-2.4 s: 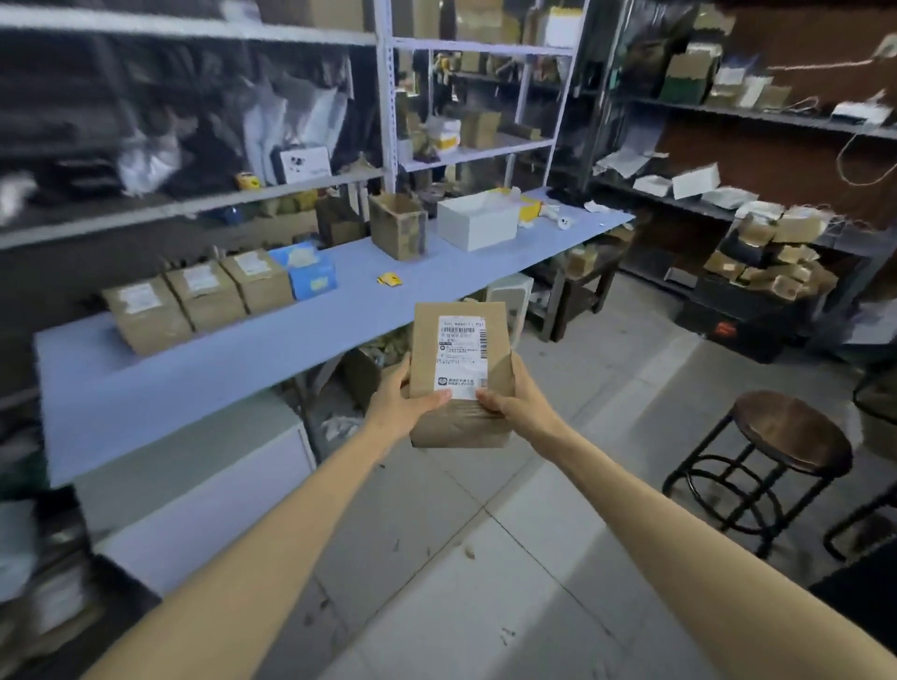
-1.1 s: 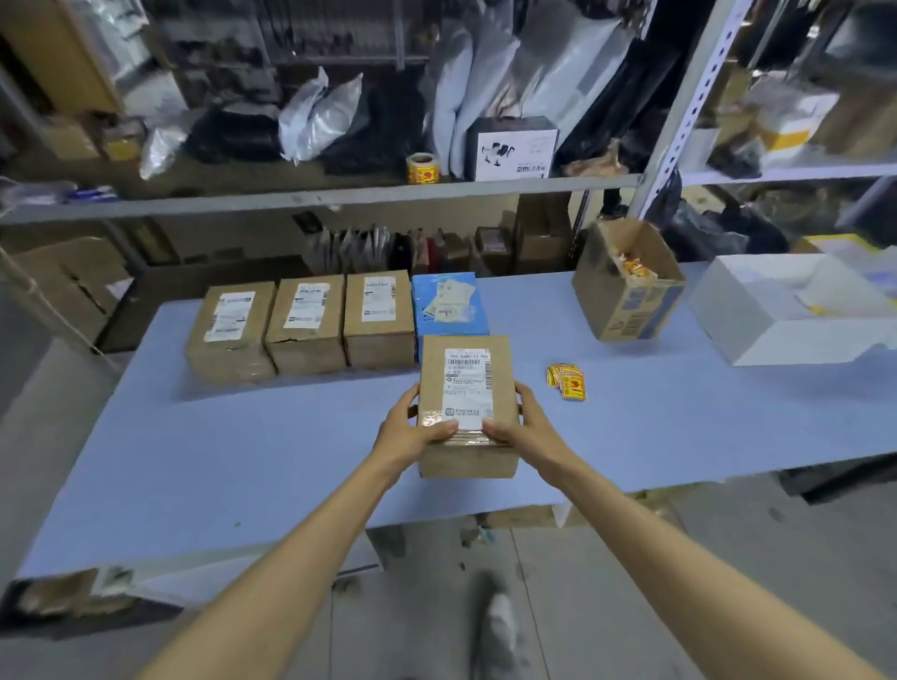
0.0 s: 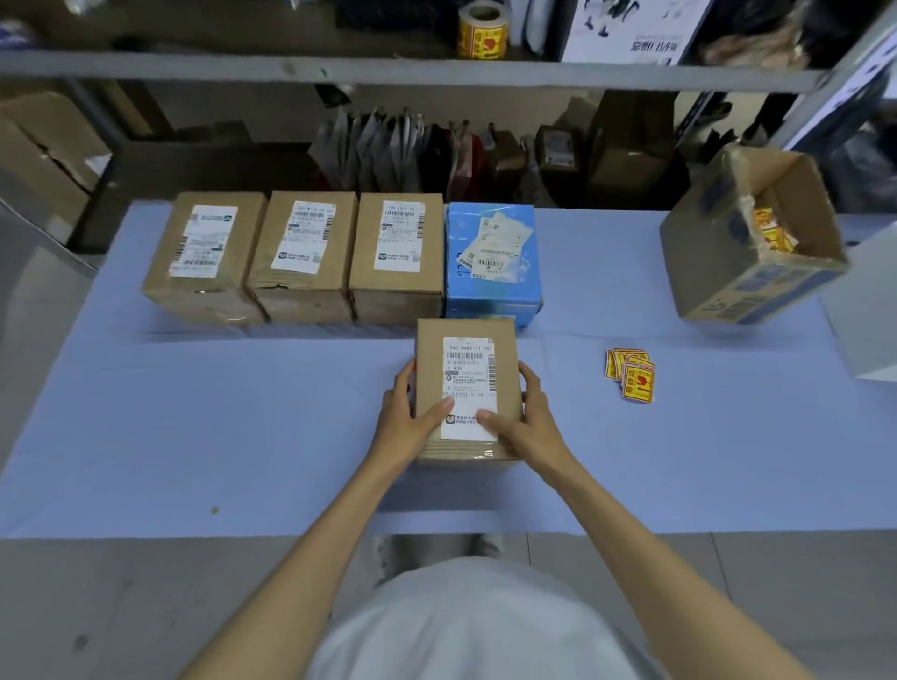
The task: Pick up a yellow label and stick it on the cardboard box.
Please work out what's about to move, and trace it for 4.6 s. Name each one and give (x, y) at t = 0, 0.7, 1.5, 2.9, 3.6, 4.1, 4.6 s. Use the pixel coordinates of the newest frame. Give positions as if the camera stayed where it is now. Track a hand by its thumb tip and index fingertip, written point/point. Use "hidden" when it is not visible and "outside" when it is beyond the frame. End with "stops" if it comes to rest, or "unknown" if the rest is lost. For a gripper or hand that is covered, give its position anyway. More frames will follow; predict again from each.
yellow fragile label: (638, 381) (638, 381) (638, 381) (576, 402) (540, 351) (489, 350) (482, 341)
left hand: (453, 400)/(420, 358) (449, 402)/(412, 357) (445, 398)/(412, 359) (453, 396)/(422, 355) (457, 384)/(426, 331) (475, 354)/(473, 345) (481, 342)/(481, 335)
right hand: (473, 412)/(513, 359) (477, 413)/(511, 365) (482, 411)/(514, 361) (569, 417)/(575, 387) (531, 356)/(542, 341) (482, 360)/(492, 323) (488, 340)/(494, 332)

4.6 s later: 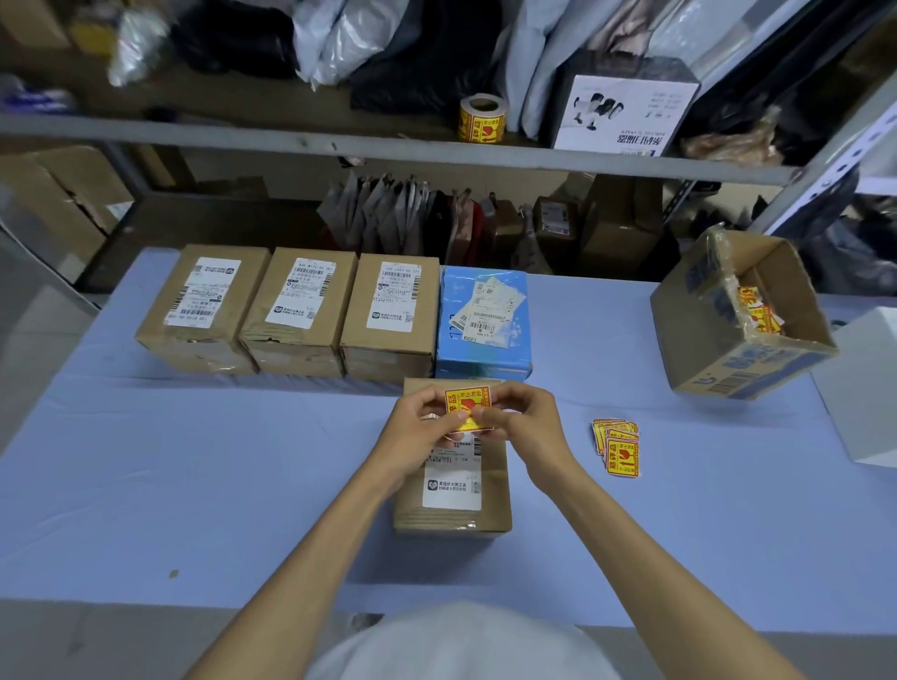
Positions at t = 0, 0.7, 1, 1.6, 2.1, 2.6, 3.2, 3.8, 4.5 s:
yellow fragile label: (468, 408) (490, 396) (492, 390) (488, 389) (479, 398) (458, 393) (455, 424) (460, 415) (460, 407)
left hand: (466, 410)/(467, 402) (470, 387)/(470, 373) (471, 397)/(471, 397) (464, 396)/(468, 401) (457, 406)/(460, 412) (448, 405)/(452, 412) (456, 410)/(456, 413) (450, 398)/(447, 407) (419, 395)/(425, 393)
right hand: (473, 408)/(480, 401) (492, 391)/(497, 383) (498, 380)/(494, 373) (492, 379)/(492, 369) (483, 387)/(481, 376) (460, 404)/(460, 401) (462, 411)/(458, 414) (478, 402)/(467, 405) (484, 397)/(477, 402)

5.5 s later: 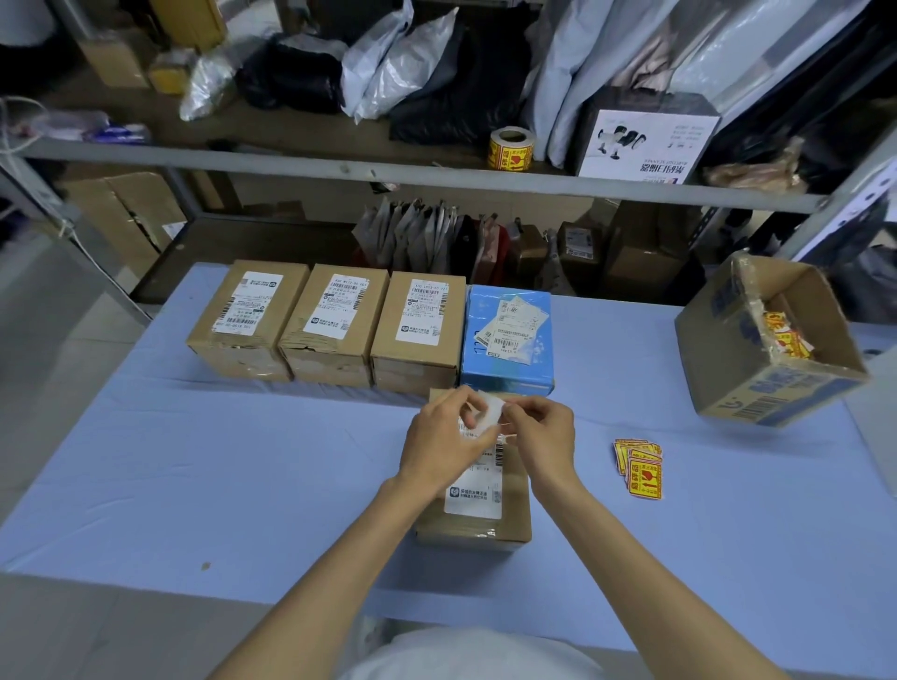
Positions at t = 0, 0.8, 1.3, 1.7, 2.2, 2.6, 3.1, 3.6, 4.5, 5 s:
yellow fragile label: (488, 415) (483, 415) (488, 415) (491, 431) (493, 467) (493, 473) (493, 473) (486, 475) (494, 475) (493, 476)
white label backing paper: (467, 418) hidden hidden hidden hidden hidden hidden hidden hidden (476, 400)
left hand: (499, 425)/(485, 415) (469, 411)/(470, 413) (476, 409)/(472, 408) (478, 424)/(473, 424) (481, 460)/(470, 455) (482, 469)/(466, 458) (484, 471)/(465, 458) (486, 479)/(486, 463) (482, 496)/(483, 450) (484, 403)/(483, 385)
right hand: (508, 412)/(499, 411) (502, 415)/(500, 410) (507, 413)/(504, 416) (507, 428)/(509, 427) (512, 468)/(524, 471) (508, 474)/(523, 477) (508, 474)/(519, 472) (491, 481)/(496, 470) (505, 489)/(508, 462) (484, 411)/(486, 399)

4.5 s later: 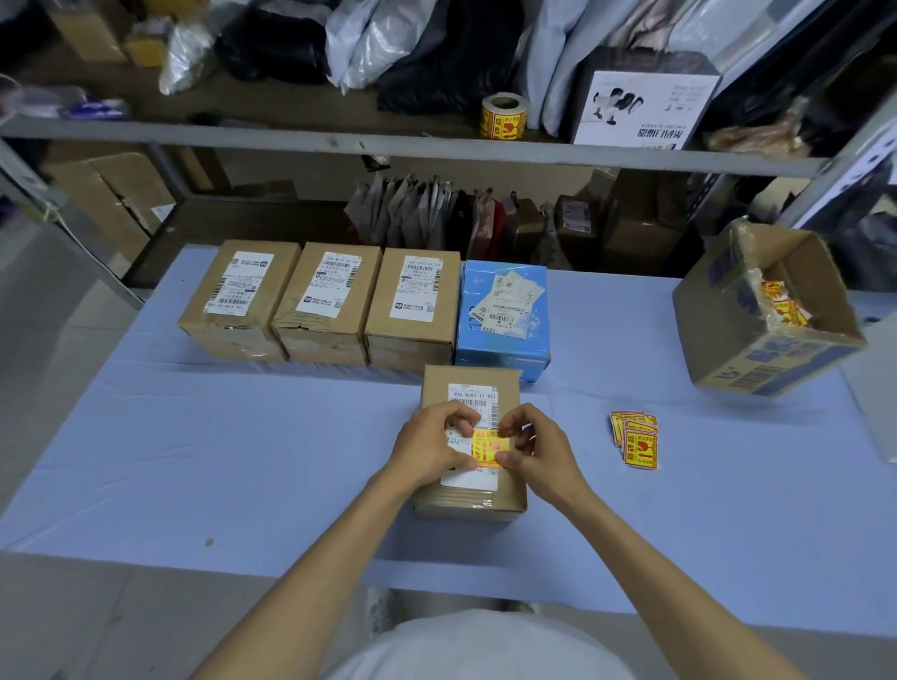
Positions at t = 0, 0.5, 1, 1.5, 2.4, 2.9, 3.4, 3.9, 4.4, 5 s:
white label backing paper: hidden (470, 373) (490, 359) (508, 364) (548, 345) (631, 344) (832, 275) hidden hidden hidden
left hand: (478, 468)/(479, 424) (479, 376)/(477, 359) (494, 356)/(488, 353) (506, 352)/(508, 359) (541, 338)/(546, 343) (629, 344)/(628, 344) (817, 279)/(832, 272) (805, 249)/(812, 246) (630, 308)/(637, 303) (465, 432)/(430, 395)
right hand: (501, 461)/(504, 434) (478, 384)/(479, 372) (492, 366)/(489, 355) (508, 361)/(513, 341) (556, 344)/(544, 346) (640, 347)/(639, 343) (842, 280)/(849, 283) (865, 270)/(845, 266) (663, 300)/(653, 295) (499, 427)/(514, 398)

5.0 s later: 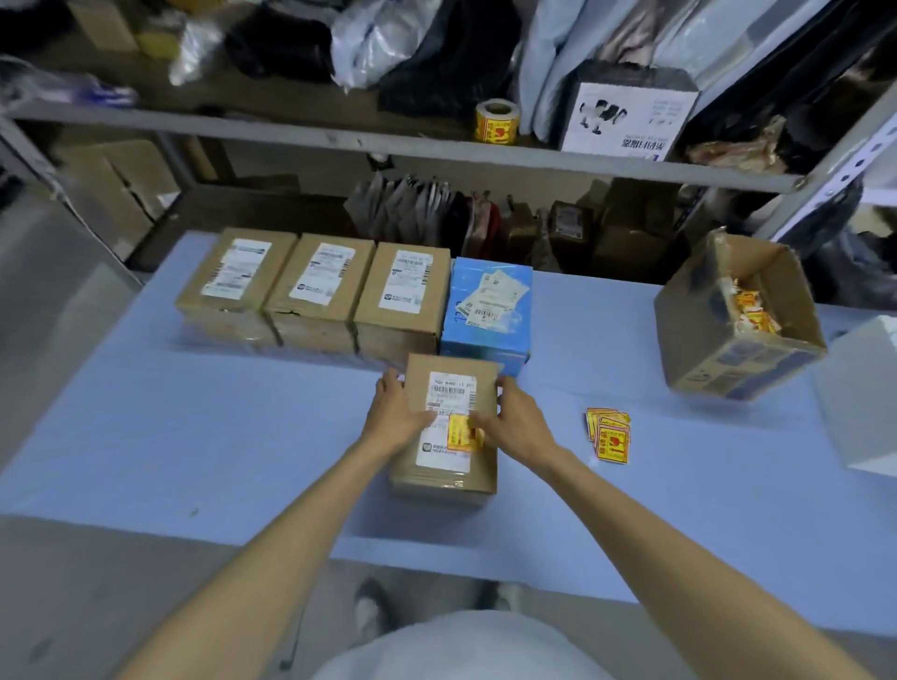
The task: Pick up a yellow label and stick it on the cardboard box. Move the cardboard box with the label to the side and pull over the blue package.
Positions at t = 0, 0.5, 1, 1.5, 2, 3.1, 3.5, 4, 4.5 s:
brown cardboard box with white shipping label: (447, 428) (442, 436) (560, 387) (609, 326) (601, 317) (602, 325) stops
blue package with white labels: (488, 313) (488, 313) (488, 313) (488, 313) (488, 313) (502, 321) (506, 340) (489, 399) (498, 439)
left hand: (440, 417)/(411, 382) (427, 450)/(410, 395) (540, 400)/(528, 348) (599, 332)/(578, 297) (598, 320)/(579, 293) (480, 338)/(464, 307) (481, 370)/(474, 334) (468, 425)/(442, 392) (467, 457)/(456, 421)
right hand: (473, 414)/(490, 388) (460, 438)/(485, 408) (580, 396)/(608, 364) (630, 335)/(654, 304) (624, 322)/(635, 300) (516, 342)/(535, 333) (518, 366)/(544, 344) (501, 429)/(532, 400) (511, 463)/(542, 423)

